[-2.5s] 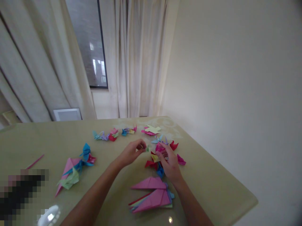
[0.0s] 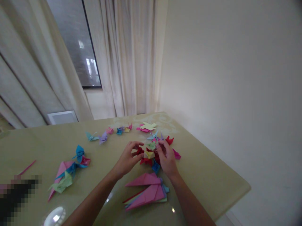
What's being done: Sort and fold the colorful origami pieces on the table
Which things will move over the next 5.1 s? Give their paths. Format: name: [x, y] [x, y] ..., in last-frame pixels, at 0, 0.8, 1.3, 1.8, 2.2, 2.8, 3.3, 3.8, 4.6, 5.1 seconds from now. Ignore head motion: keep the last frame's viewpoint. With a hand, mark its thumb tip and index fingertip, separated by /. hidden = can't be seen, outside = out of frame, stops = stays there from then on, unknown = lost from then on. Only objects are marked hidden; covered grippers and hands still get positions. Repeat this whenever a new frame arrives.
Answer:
red paper crane: [140, 151] [149, 150] [149, 150] [149, 150] [149, 150] hidden hidden hidden hidden hidden
small light green paper crane: [151, 146] [166, 141] [161, 149] stops
small pink paper crane: [85, 161] [85, 161] [85, 161] [85, 161] [106, 154] [146, 152] [159, 144] hidden hidden hidden
blue paper crane: [79, 161] [79, 161] [79, 161] [79, 161] [79, 161] [79, 161] [79, 161] [96, 156] [145, 158] [162, 143]
left hand: [144, 154]/[144, 146] [99, 163]/[99, 155] unknown
right hand: [157, 144]/[156, 144] [170, 140]/[170, 142] [166, 141]/[168, 144] [167, 142]/[167, 144] [170, 140]/[168, 142] [148, 155]/[147, 147] [163, 141]/[163, 141] [167, 142]/[169, 142] [148, 160]/[145, 151] [164, 145]/[162, 143]

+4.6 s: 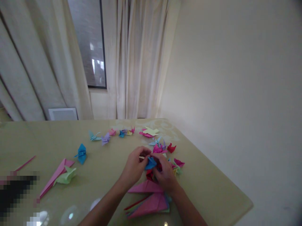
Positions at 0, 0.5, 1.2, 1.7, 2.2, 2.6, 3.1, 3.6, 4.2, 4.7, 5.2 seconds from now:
blue paper crane: [151, 164] [167, 150] [179, 150] stops
blue paper crane: [82, 154] [82, 154] [102, 149] [150, 156] [166, 141] [161, 144] stops
large pale green paper crane: [66, 176] [66, 176] [66, 176] [66, 176] [99, 164] [124, 155] [151, 154] [173, 147] [174, 144] hidden hidden
lavender paper crane: [106, 139] [106, 139] [106, 139] [106, 139] [106, 139] [106, 139] [106, 139] [107, 138] [131, 148] [175, 143] [168, 140]
left hand: [150, 158]/[152, 155] [137, 153]/[140, 148] [105, 152]/[107, 151] [148, 154]/[151, 151] unknown
right hand: [152, 166]/[149, 156] [168, 152]/[166, 150] [183, 146]/[185, 145] [152, 161]/[150, 155] [170, 145]/[174, 139] [157, 155]/[157, 150] [156, 156]/[155, 152] [172, 146]/[173, 142] [159, 151]/[159, 146] [179, 144]/[176, 143] [171, 146]/[171, 144]

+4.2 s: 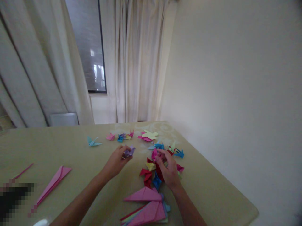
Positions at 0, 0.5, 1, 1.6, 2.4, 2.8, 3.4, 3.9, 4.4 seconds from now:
lavender paper crane: [129, 153] [174, 146] [166, 143] stops
light blue paper crane: [93, 143] [93, 143] [96, 143] [136, 151] [168, 152] [169, 162] stops
small blue paper crane: [121, 138] [121, 138] [121, 138] [121, 138] [121, 138] [121, 138] [122, 138] [145, 165] [146, 179]
left hand: [131, 155]/[131, 153] [124, 154]/[123, 143] [100, 141]/[91, 134] [139, 151]/[139, 151] [124, 166]/[124, 168] [122, 167]/[123, 167] [122, 142]/[123, 141] [143, 169]/[140, 164] [135, 181]/[138, 170]
right hand: [157, 156]/[157, 151] [177, 148]/[175, 147] [170, 150]/[169, 148] [161, 155]/[160, 151] [172, 156]/[172, 156] [177, 164]/[177, 158] [180, 167]/[177, 166] [169, 167]/[166, 161] [154, 175]/[155, 175]

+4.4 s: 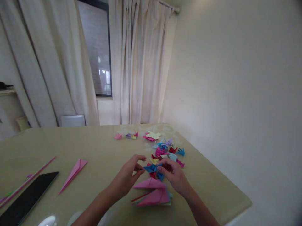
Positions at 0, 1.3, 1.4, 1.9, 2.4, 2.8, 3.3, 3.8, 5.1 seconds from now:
small blue paper crane: [152, 169] [186, 168] stops
light pink paper crane: [118, 136] [121, 136] [121, 138] [152, 160] [155, 170] [188, 153] stops
magenta paper crane: [136, 134] [136, 134] [136, 134] [136, 134] [136, 134] [136, 134] [136, 134] [136, 134] [141, 148]
pink paper airplane: [156, 198] [156, 198] [156, 198] [156, 198] [156, 198] [161, 209] [152, 212] stops
stack of colored paper airplanes: [143, 197] [143, 197] [143, 197] [143, 197] [143, 197] [160, 200] stops
left hand: [143, 170]/[145, 162] [121, 138]/[120, 139] [121, 137]/[119, 138] [145, 159]/[145, 161] [153, 171]/[151, 169] [146, 206]/[156, 196] [136, 212]/[147, 182] [139, 137]/[135, 131] [141, 144]/[142, 147]
right hand: [159, 165]/[159, 167] [188, 165]/[189, 167] [189, 165]/[189, 167] [168, 166]/[166, 158] [158, 173]/[161, 172] [186, 154]/[188, 151] [188, 152]/[189, 153] [190, 152]/[191, 156] [194, 153]/[192, 154]

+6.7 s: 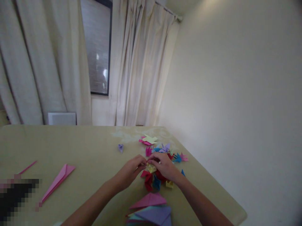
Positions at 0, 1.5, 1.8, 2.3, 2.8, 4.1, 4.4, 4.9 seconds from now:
small yellow paper crane: [149, 166] [161, 170] hidden hidden hidden [163, 168] stops
small purple paper crane: [121, 148] [124, 163] [139, 166] [142, 176] [157, 149] [154, 151] stops
narrow pink paper airplane: [59, 180] [59, 180] [59, 180] [59, 180] [68, 175] [164, 205] [160, 212] [153, 215]
left hand: [144, 166]/[146, 165] [120, 164]/[122, 162] [136, 165]/[136, 167] [135, 174]/[136, 179] [68, 175]/[72, 178] [151, 203]/[153, 207] [140, 213]/[142, 216] [140, 195]/[139, 201]
right hand: [148, 161]/[147, 163] [156, 169]/[154, 170] [144, 166]/[143, 160] [144, 172]/[146, 176] [158, 146]/[158, 149] [173, 210]/[173, 214] [167, 214]/[165, 211] [160, 218]/[156, 207]

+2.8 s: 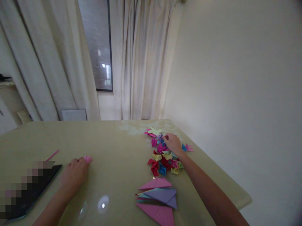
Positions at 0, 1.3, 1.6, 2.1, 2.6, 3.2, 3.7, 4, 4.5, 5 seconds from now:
narrow pink paper airplane: [85, 162] [170, 187] [166, 193] [160, 196] [162, 195] [164, 197] [164, 195] [161, 197] [163, 192] [167, 191]
pink paper airplane: [157, 183] [157, 183] [157, 183] [158, 182] [158, 174] [161, 186] [162, 188] hidden hidden hidden
pink paper airplane: [159, 214] [159, 214] [159, 214] [159, 214] [159, 214] [166, 216] [163, 218] [169, 224] [167, 203] [171, 197]
stack of colored paper airplanes: [160, 195] [160, 195] [160, 195] [160, 195] [158, 203] [162, 203] [164, 184] [161, 185] [165, 187] [167, 188]
left hand: [85, 162]/[88, 165] [157, 185]/[159, 189] [147, 193]/[149, 196] [147, 179]/[147, 184] [149, 182]/[149, 186] [150, 194]/[155, 189] [152, 194]/[157, 191] [147, 195]/[150, 185] [151, 196]/[155, 193] [146, 199]/[157, 189]
right hand: [163, 137]/[163, 140] [177, 191]/[178, 195] [172, 194]/[170, 193] [166, 198]/[162, 189] [166, 198]/[166, 185] [169, 221]/[170, 207] outside/[164, 215] outside/[172, 223] [172, 207]/[169, 179] [167, 199]/[166, 183]

